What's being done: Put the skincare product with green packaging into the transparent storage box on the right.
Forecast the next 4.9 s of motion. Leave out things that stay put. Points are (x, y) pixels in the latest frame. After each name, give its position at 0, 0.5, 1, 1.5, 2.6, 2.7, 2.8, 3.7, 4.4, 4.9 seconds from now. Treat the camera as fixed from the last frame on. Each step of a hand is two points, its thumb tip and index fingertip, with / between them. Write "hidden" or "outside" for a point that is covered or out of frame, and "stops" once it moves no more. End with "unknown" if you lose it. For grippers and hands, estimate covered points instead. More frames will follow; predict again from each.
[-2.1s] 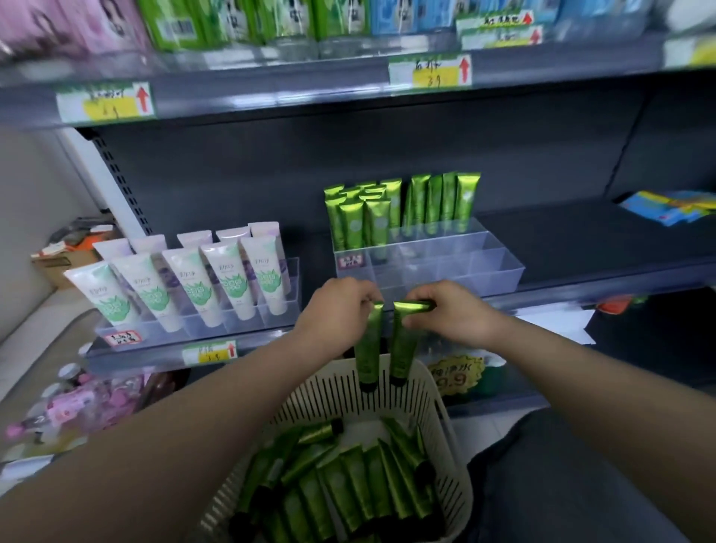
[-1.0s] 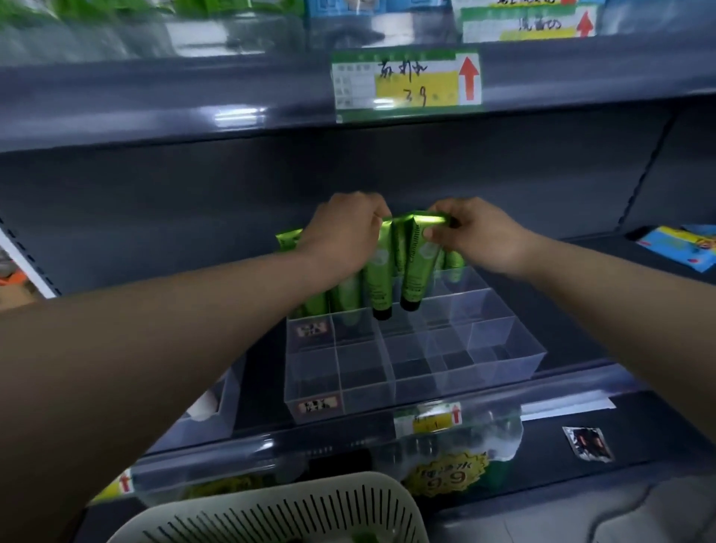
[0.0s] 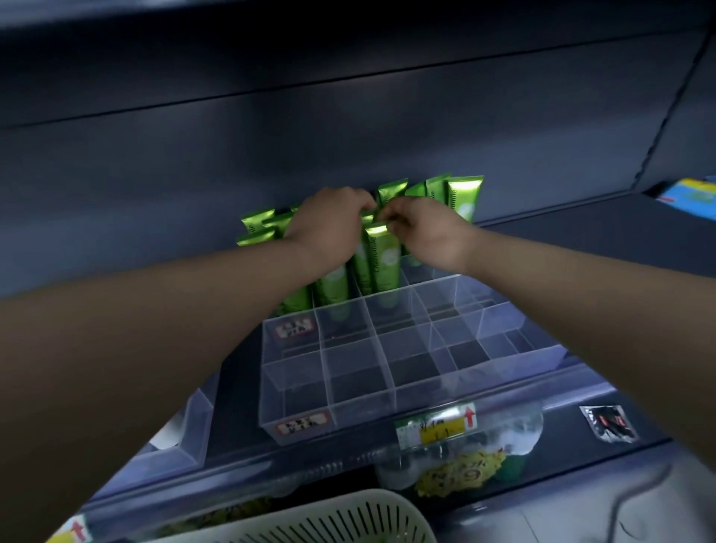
left hand: (349, 214)/(375, 197) (348, 263)/(360, 199) (289, 413)/(285, 292) outside/(195, 498) outside outside outside outside outside outside
right hand: (392, 221)/(377, 217) (366, 253)/(377, 192) (282, 387)/(317, 274) outside/(269, 490) outside outside outside outside outside outside

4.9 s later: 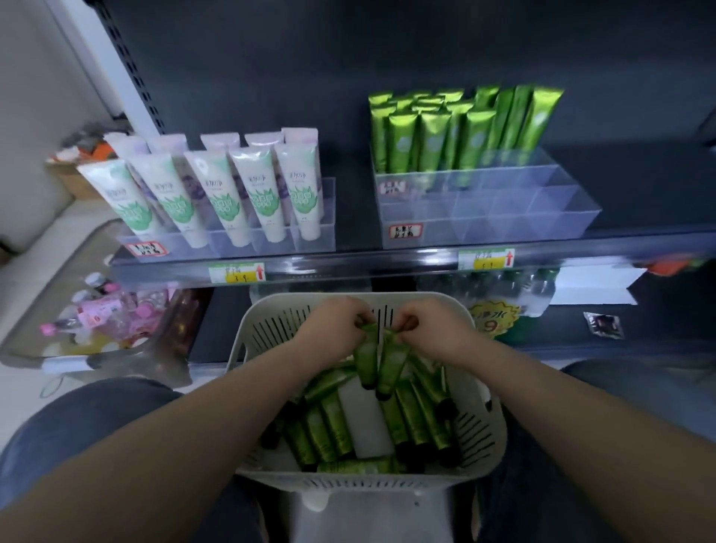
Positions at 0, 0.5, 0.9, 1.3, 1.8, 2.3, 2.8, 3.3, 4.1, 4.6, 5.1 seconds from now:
green tube with black cap: (367, 357) (438, 257) (503, 177) (525, 130) (511, 113) (491, 144) (485, 152) (488, 146) (492, 138) stops
green tube with black cap: (392, 365) (475, 257) (552, 176) (567, 128) (542, 115) (514, 143) stops
left hand: (365, 330)/(375, 320) (448, 222)/(459, 214) (522, 132)/(533, 114) (541, 88)/(552, 74) (523, 81)/(531, 75) (503, 108)/(518, 99) (499, 113)/(513, 94) (512, 123)/(527, 85) (452, 185)/(451, 121) (383, 265)/(371, 200) (351, 343)/(337, 290)
right hand: (394, 335)/(389, 331) (484, 223)/(484, 217) (562, 134)/(561, 127) (585, 93)/(586, 89) (560, 85)/(559, 83) (528, 113)/(516, 111) (526, 121)/(516, 104) (520, 132)/(527, 98) (445, 187)/(465, 122) (388, 284)/(396, 218) (368, 358)/(367, 298)

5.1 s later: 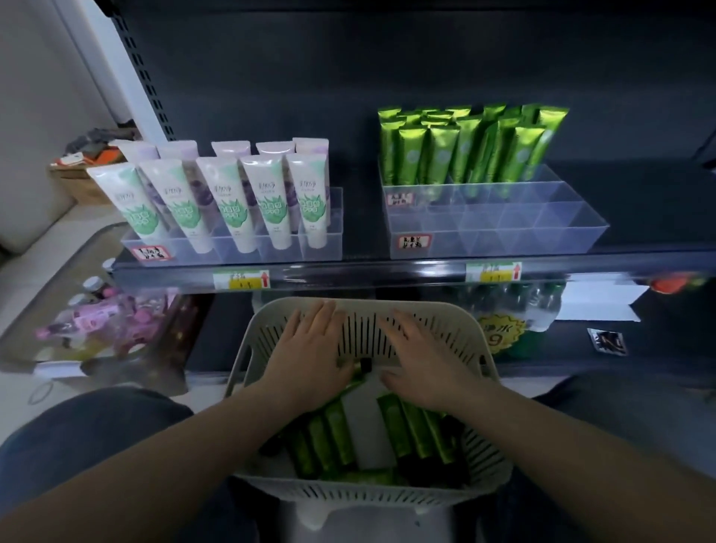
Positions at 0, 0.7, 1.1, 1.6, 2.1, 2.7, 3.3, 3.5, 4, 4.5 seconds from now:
green tube with black cap: (342, 384) (342, 384) (342, 384) (342, 384) (352, 383) (353, 396) (355, 409) (365, 397) (408, 337) (485, 268)
green tube with black cap: (397, 428) (397, 428) (397, 428) (397, 428) (394, 432) (394, 433) (393, 421) (394, 407) (441, 342) (537, 270)
left hand: (358, 353)/(344, 299) (342, 402)/(342, 399) (348, 415)/(344, 421) (338, 391)/(339, 386) (333, 396)/(335, 381) (355, 412)/(353, 390) (363, 393)/(350, 394) (374, 378)/(356, 387) (413, 314)/(404, 311) (501, 232)/(495, 216)
right hand: (375, 369)/(374, 308) (381, 401)/(376, 373) (384, 404)/(378, 383) (384, 405)/(379, 393) (387, 411)/(381, 397) (388, 408)/(383, 393) (391, 389)/(386, 384) (393, 375)/(387, 369) (443, 308)/(438, 299) (540, 227)/(535, 222)

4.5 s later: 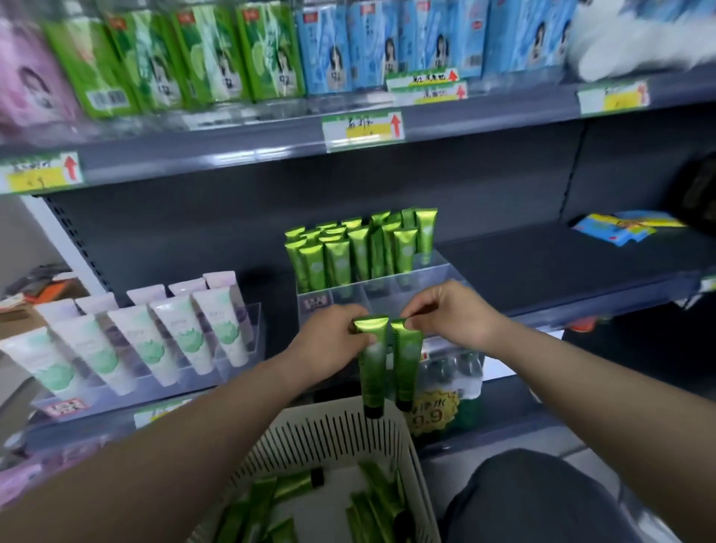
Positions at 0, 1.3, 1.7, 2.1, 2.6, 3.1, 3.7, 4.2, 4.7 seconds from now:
green tube with black cap: (373, 366) (425, 228) (421, 246) (419, 251) (420, 247) stops
green tube with black cap: (406, 365) (448, 221) (437, 240) stops
left hand: (376, 334)/(373, 319) (424, 207)/(426, 208) (421, 226)/(420, 221) (420, 228)/(421, 216) (414, 236)/(417, 204) (363, 278)/(359, 228) (283, 406)/(267, 342) (253, 496)/(250, 433) (259, 523)/(256, 487)
right hand: (404, 325)/(402, 321) (456, 190)/(449, 190) (442, 216)/(434, 215) (438, 224)/(427, 220) (420, 242)/(419, 208) (360, 275)/(367, 223) (289, 407)/(295, 339) (282, 496)/(282, 423) (288, 542)/(283, 481)

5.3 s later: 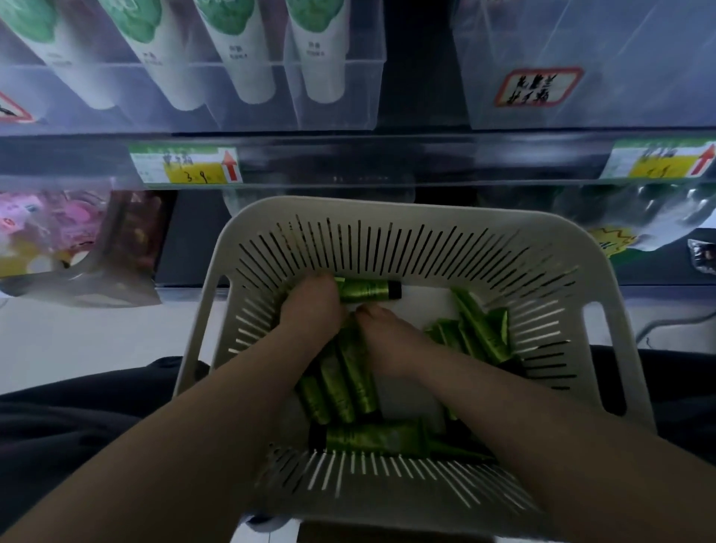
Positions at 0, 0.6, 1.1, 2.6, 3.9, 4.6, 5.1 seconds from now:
green tube with black cap: hidden hidden (313, 328) outside outside outside outside
green tube with black cap: (358, 369) (360, 377) (374, 375) outside outside outside outside
left hand: (343, 303)/(328, 287) (325, 301)/(324, 283) (316, 295)/(321, 288) outside outside outside unknown
right hand: (361, 353)/(351, 313) (358, 361)/(350, 326) (373, 347)/(372, 324) outside outside outside unknown

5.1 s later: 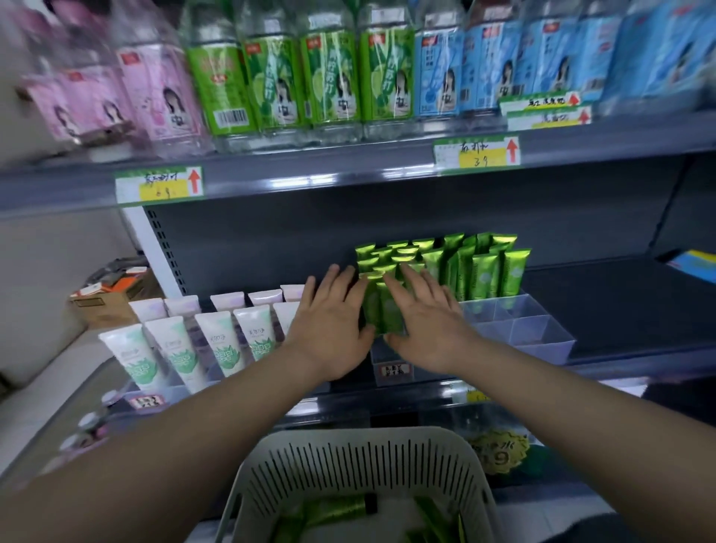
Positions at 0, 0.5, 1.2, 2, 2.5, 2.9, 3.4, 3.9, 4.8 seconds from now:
green tube with black cap: outside outside outside outside outside outside outside outside (409, 456)
green tube with black cap: outside outside outside outside outside outside outside outside (436, 472)
left hand: (373, 317)/(366, 265) (354, 427)/(335, 355) (332, 539)/(326, 460) outside outside outside outside/(322, 542) outside/(338, 530) (398, 406)/(401, 398)
right hand: (383, 331)/(384, 266) (368, 448)/(367, 363) outside/(367, 466) outside outside outside outside outside (431, 425)/(437, 425)

